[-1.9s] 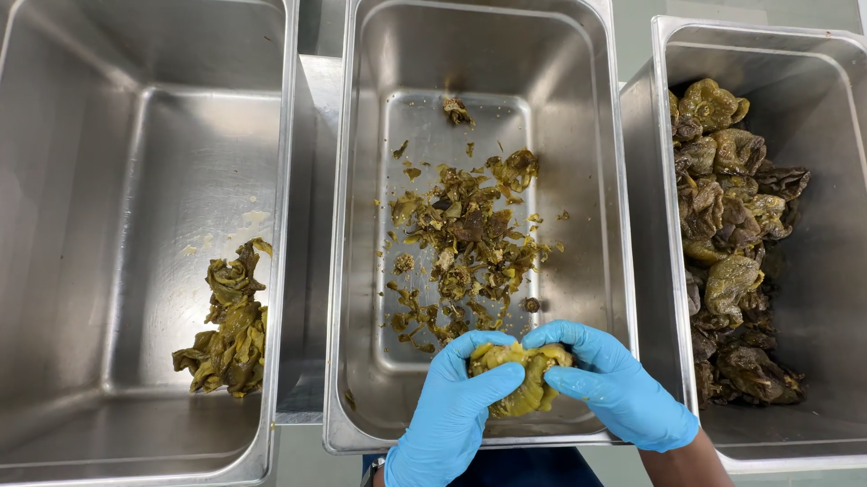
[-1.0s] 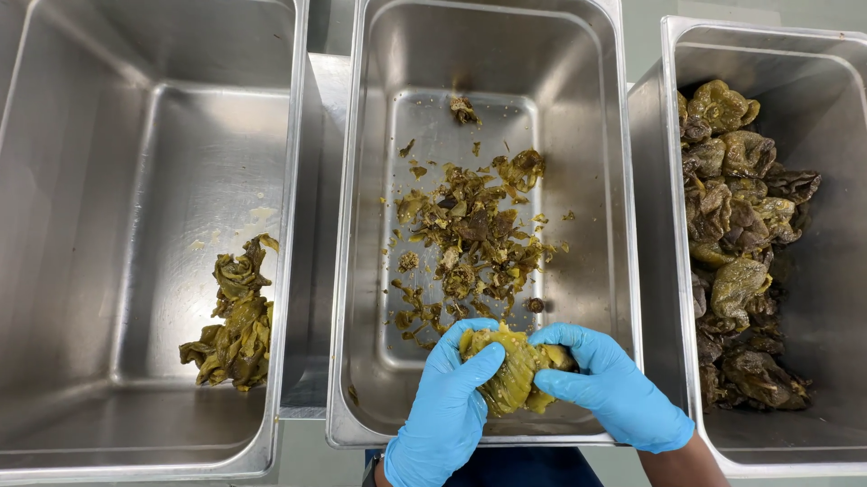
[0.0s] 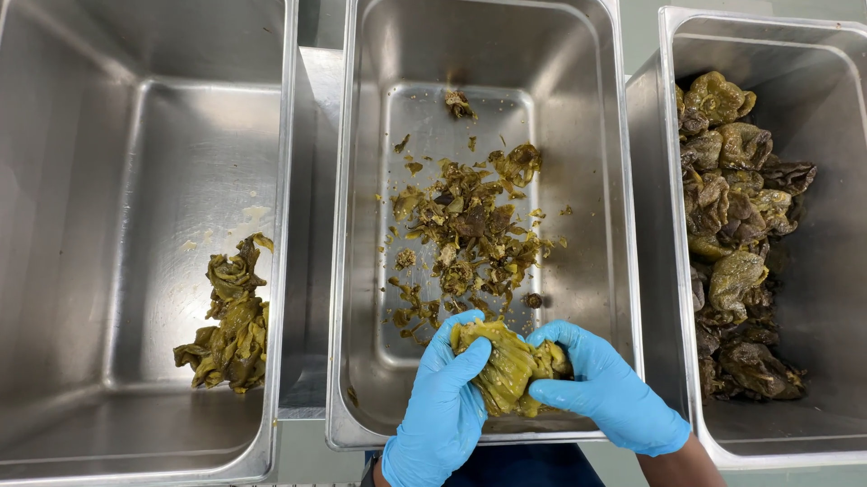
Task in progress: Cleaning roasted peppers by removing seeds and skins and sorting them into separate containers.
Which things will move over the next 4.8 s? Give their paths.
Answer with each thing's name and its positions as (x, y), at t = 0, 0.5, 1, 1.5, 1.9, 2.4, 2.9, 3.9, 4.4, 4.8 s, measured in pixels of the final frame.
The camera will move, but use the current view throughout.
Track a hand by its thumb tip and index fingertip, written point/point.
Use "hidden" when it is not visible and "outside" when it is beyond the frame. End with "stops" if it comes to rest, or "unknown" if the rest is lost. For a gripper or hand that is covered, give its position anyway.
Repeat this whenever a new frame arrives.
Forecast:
roasted green pepper: (504, 368) (508, 356) (496, 355) (486, 350) (481, 353) (461, 338) (401, 333) (498, 360) (507, 360) (508, 360)
seedy pepper stem end: hidden hidden (550, 351) (543, 369) (550, 374) (548, 346) (571, 317) (452, 330) stops
left hand: (475, 342)/(481, 319) (509, 358)/(476, 302) (491, 349)/(468, 301) (483, 343)/(463, 300) (471, 341)/(461, 300) (447, 332)/(434, 296) (349, 372)/(347, 308) (440, 354)/(483, 318) (503, 374)/(503, 328) (502, 365)/(506, 329)
right hand: (535, 389)/(526, 354) (549, 358)/(538, 329) (550, 351)/(537, 321) (530, 387)/(520, 342) (550, 387)/(536, 341) (569, 331)/(549, 302) (608, 307)/(595, 279) (525, 395)/(553, 306) (556, 350)/(548, 305) (534, 343)/(532, 320)

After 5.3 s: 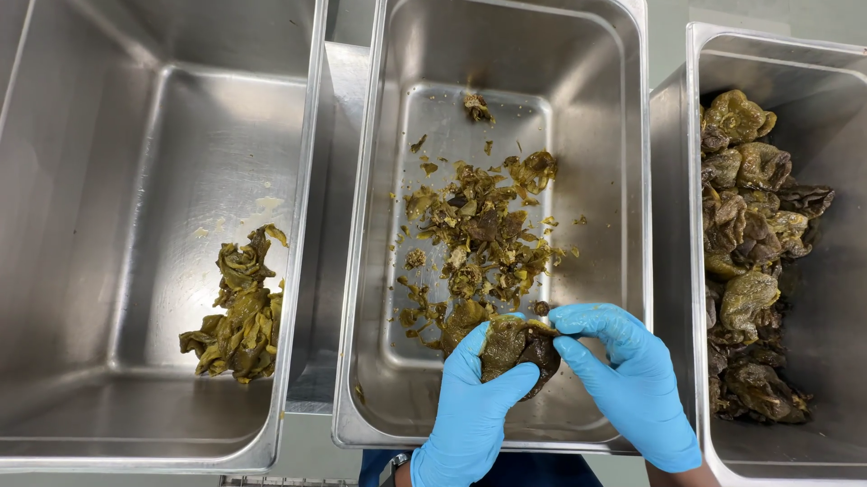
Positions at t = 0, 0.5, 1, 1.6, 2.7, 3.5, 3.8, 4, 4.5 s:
left hand: (532, 367)/(530, 327) (521, 363)/(517, 319) (530, 378)/(532, 337) (528, 358)/(527, 328) (529, 360)/(527, 328) (503, 348)/(517, 325) (501, 343)/(511, 321) (499, 354)/(509, 319) (490, 357)/(502, 303)
right hand: (562, 344)/(560, 323) (566, 384)/(573, 373) (558, 351)/(554, 329) (547, 347)/(551, 333) (553, 339)/(554, 319) (535, 409)/(553, 386) (578, 383)/(606, 345) (535, 374)/(533, 335) (546, 353)/(552, 338)

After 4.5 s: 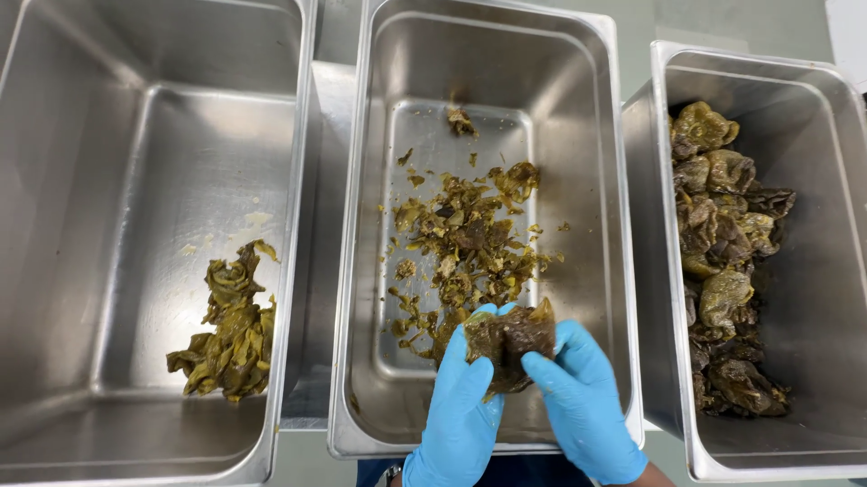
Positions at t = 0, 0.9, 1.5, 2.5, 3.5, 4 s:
roasted green pepper: (511, 346) (504, 351) (498, 347) (501, 354) stops
left hand: (480, 364)/(489, 311) (448, 352)/(502, 318) (494, 359)/(500, 312) (483, 348)/(492, 320) (474, 349)/(489, 320) (471, 350)/(490, 323)
right hand: (533, 359)/(538, 344) (484, 385)/(493, 347) (508, 358)/(510, 341) (498, 351)/(511, 325) (515, 352)/(503, 333) (545, 373)/(537, 354)

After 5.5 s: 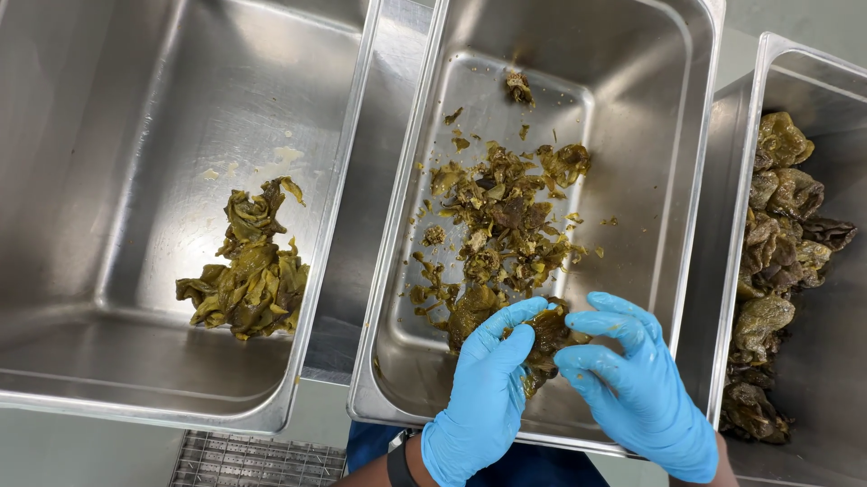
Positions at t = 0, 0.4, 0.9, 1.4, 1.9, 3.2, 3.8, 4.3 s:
roasted green pepper: (542, 344) (545, 342) (559, 345) (582, 335) (545, 343) (536, 330) (535, 336) (547, 344)
left hand: (523, 332)/(539, 305) (522, 328)/(540, 303) (523, 331)/(542, 302) (515, 322)/(537, 297) (488, 314)/(548, 304) (511, 335)/(531, 305) (533, 368)/(551, 311) (533, 344)/(549, 310)
right hand: (566, 376)/(563, 362) (559, 373)/(547, 361) (605, 375)/(600, 306) (602, 350)/(595, 303) (572, 352)/(585, 300) (552, 332)/(559, 319) (541, 343)/(531, 319) (564, 311)/(561, 298)

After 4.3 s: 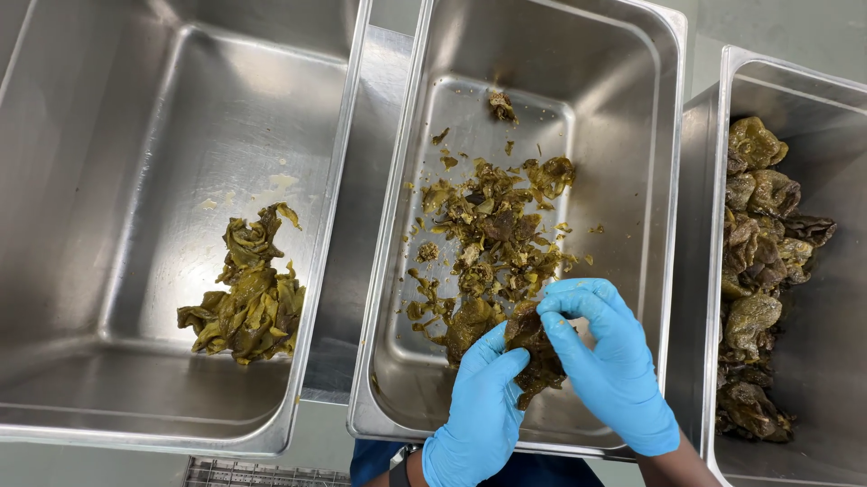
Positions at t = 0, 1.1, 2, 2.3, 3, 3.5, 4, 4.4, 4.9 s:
roasted green pepper: (535, 352) (538, 357) (539, 360) (546, 365) (559, 368) (556, 369) (548, 376) stops
strip of pepper skin: hidden hidden hidden hidden (556, 299) (564, 291) (583, 313) (551, 320) (559, 330)
left hand: (522, 352)/(536, 318) (520, 341)/(535, 313) (520, 335)/(538, 326) (526, 340)/(545, 331) (541, 348)/(556, 341) (540, 348)/(554, 339) (544, 348)/(557, 335) (546, 342)/(555, 335) (529, 339)/(550, 339)
right hand: (549, 318)/(545, 305) (554, 322)/(557, 310) (554, 327)/(551, 309) (553, 313)/(548, 299) (572, 285)/(567, 270) (585, 279)/(576, 265) (611, 310)/(596, 298) (566, 334)/(553, 333) (581, 318)/(565, 314)

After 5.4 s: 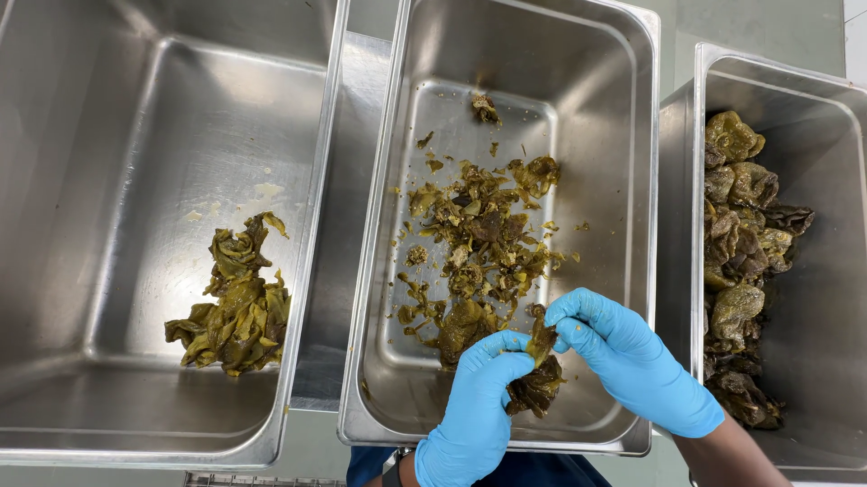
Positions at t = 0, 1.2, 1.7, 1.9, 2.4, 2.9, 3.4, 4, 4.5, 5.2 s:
roasted green pepper: (535, 383) (538, 388) (540, 388) (538, 387) (526, 381) (528, 382) (529, 381) (529, 376) (541, 372) (566, 412)
strip of pepper skin: (540, 335) (546, 337) (552, 331) (572, 312) (590, 303) (581, 308) (584, 211) hidden hidden hidden
left hand: (523, 359)/(536, 353) (531, 361)/(547, 345) (535, 362)/(545, 353) (533, 363)/(545, 350) (502, 342)/(524, 343) (485, 329)/(535, 340) (479, 325)/(529, 334) (486, 331)/(520, 332) (492, 328)/(530, 320) (471, 312)/(541, 323)
right hand: (562, 329)/(550, 328) (572, 333)/(562, 334) (582, 331)/(568, 327) (603, 316)/(591, 305) (621, 308)/(612, 294) (611, 310)/(600, 298) (593, 219)/(586, 208) (610, 289)/(598, 263) (571, 354)/(552, 334) (592, 391)/(556, 361)

